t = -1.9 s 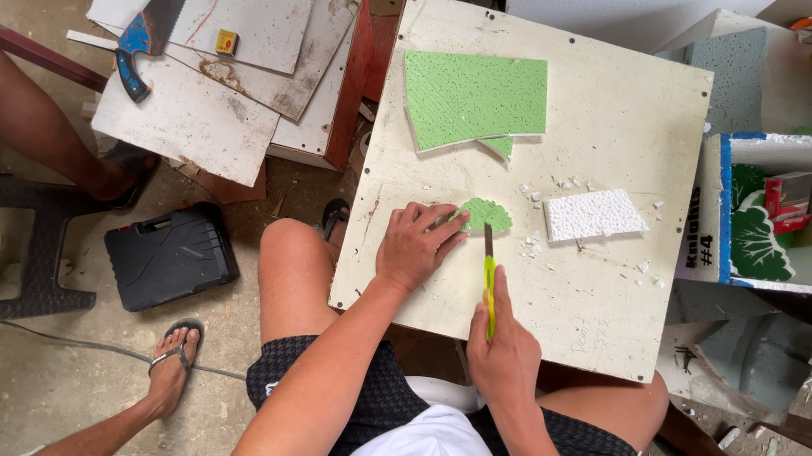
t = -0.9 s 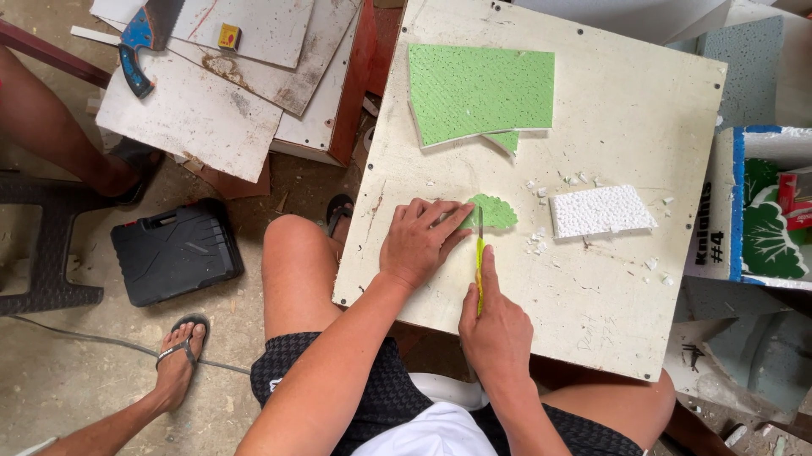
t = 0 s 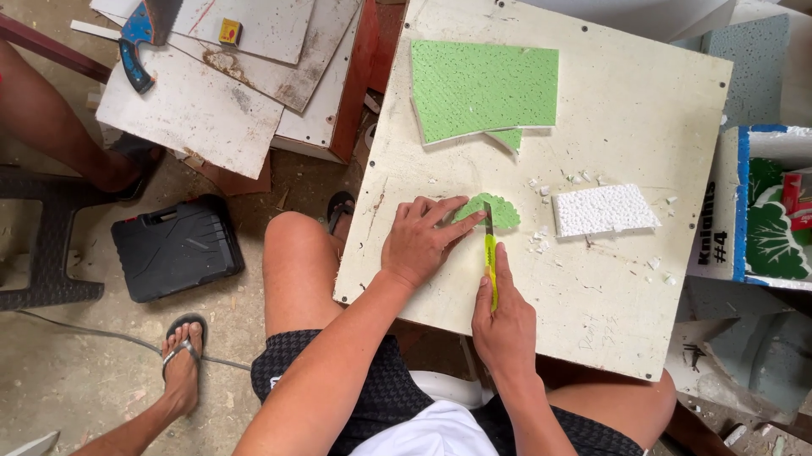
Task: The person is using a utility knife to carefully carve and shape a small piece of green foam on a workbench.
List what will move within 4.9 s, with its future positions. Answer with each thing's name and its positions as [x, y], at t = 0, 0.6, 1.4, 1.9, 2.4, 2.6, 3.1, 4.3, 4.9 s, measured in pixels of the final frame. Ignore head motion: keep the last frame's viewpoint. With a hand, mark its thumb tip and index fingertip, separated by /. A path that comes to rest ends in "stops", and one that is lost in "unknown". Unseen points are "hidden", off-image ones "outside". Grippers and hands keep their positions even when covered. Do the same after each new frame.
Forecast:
yellow-green utility knife: [490, 251] [489, 250] [489, 254] [487, 264] [495, 254] [492, 250] [488, 254] [476, 256] [478, 267]
left hand: [449, 221]/[482, 212] [451, 222]/[484, 212] [472, 227]/[472, 212] [473, 227]/[471, 209] [471, 229]/[479, 210] [462, 225]/[481, 211] [471, 227]/[477, 205] stops
right hand: [485, 284]/[499, 246] [484, 283]/[496, 244] [486, 288]/[498, 251] [482, 298]/[497, 258] [492, 289]/[506, 248] [489, 285]/[501, 245] [487, 288]/[497, 247] [470, 286]/[484, 248] [476, 299]/[485, 260]

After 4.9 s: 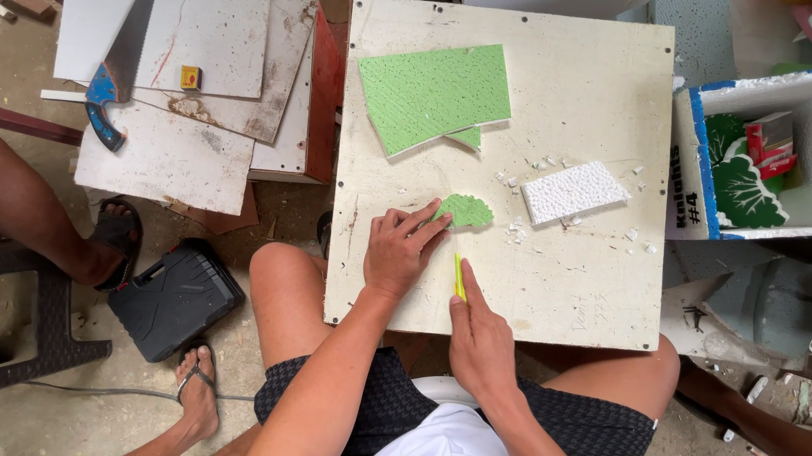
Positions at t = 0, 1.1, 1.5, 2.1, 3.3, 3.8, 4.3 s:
yellow-green utility knife: [458, 269] [477, 257] [482, 259] [495, 263] [491, 228] [489, 228] [482, 227]
left hand: [448, 231]/[449, 217] [430, 228]/[459, 216] [447, 233]/[444, 205] [447, 232]/[445, 206] [438, 234]/[445, 229] [444, 231]/[438, 226] [471, 293]/[442, 306]
right hand: [459, 301]/[465, 261] [494, 282]/[487, 248] [500, 282]/[489, 251] [516, 284]/[504, 251] [502, 251]/[498, 227] [490, 251]/[489, 230] [483, 252]/[486, 228]

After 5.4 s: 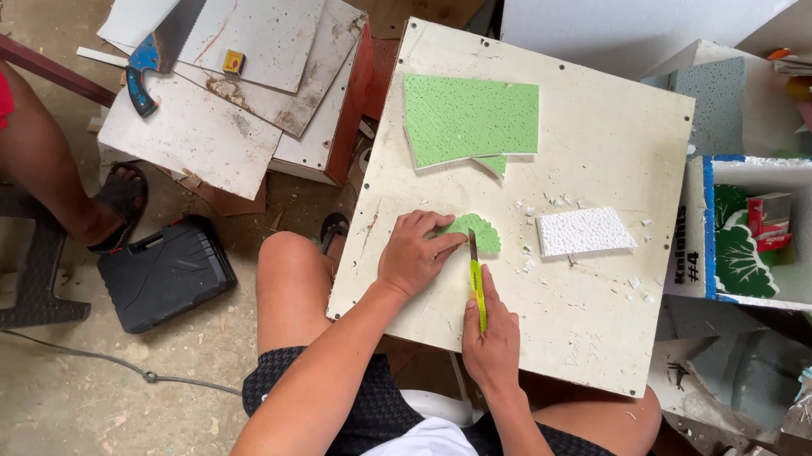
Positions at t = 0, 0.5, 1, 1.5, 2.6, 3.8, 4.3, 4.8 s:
yellow-green utility knife: [476, 276] [473, 274] [472, 273] [474, 272] [492, 275] [481, 271] stops
right hand: [474, 303]/[484, 267] [470, 304]/[480, 268] [468, 306]/[481, 266] [470, 305]/[482, 264] [491, 305]/[500, 266] [482, 297]/[486, 261] stops

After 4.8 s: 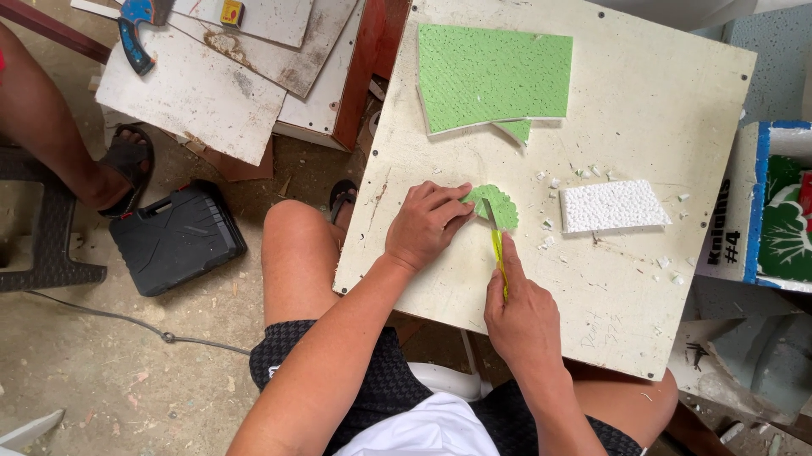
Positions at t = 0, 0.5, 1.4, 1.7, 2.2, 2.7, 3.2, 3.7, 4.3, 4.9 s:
yellow-green utility knife: [497, 247] [498, 246] [500, 246] [497, 246] [509, 244] [505, 244] [513, 240] stops
right hand: [499, 276]/[504, 239] [501, 276]/[505, 237] [504, 276]/[507, 234] [498, 275]/[503, 235] [512, 275]/[516, 239] [510, 267]/[512, 238] [523, 260]/[516, 233] [522, 263]/[517, 239] [528, 264]/[522, 241] [526, 259]/[515, 237]

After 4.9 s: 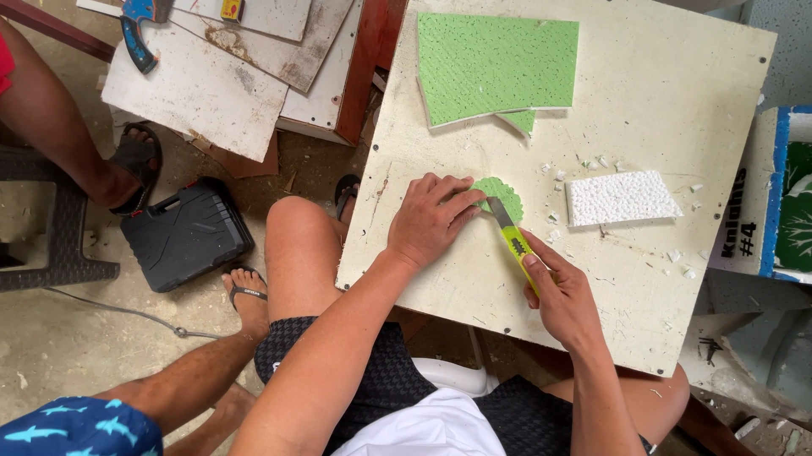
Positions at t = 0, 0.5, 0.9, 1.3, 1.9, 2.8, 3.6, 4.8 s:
yellow-green utility knife: [516, 242] [518, 242] [523, 241] [519, 239] [546, 226] [536, 236] [518, 237] [514, 237]
left hand: [480, 206]/[476, 198] [479, 207]/[481, 195] [480, 207]/[479, 190] [480, 207]/[476, 193] [480, 209]/[477, 199] [481, 212]/[474, 199] [484, 214]/[471, 200] [500, 307]/[461, 326]
right hand: [530, 255]/[520, 232] [530, 253]/[517, 227] [534, 253]/[524, 230] [530, 251]/[521, 227] [555, 248]/[548, 222] [540, 262]/[550, 224] [515, 270]/[531, 230] [517, 262]/[520, 230]

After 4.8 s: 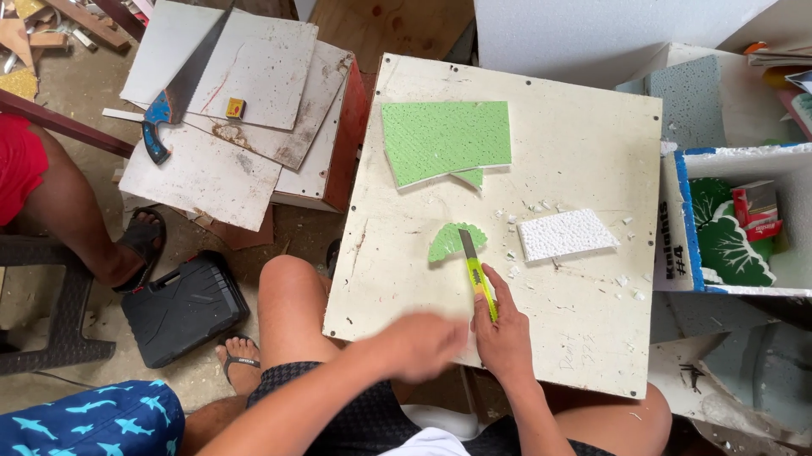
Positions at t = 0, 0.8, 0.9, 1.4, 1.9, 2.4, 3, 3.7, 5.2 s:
yellow-green utility knife: [476, 274] [474, 275] [474, 276] [483, 283] [461, 282] stops
left hand: [469, 337]/[436, 358] outside [425, 337]/[426, 313] [453, 258]/[439, 232] [452, 256]/[439, 233] [450, 257]/[439, 231] [450, 256]/[438, 234] [450, 255]/[439, 232] [447, 253]/[437, 239]
right hand: [480, 295]/[481, 268] [478, 295]/[481, 266] [477, 296]/[481, 269] [482, 307]/[484, 291] [455, 303]/[468, 273] [454, 301]/[464, 271] stops

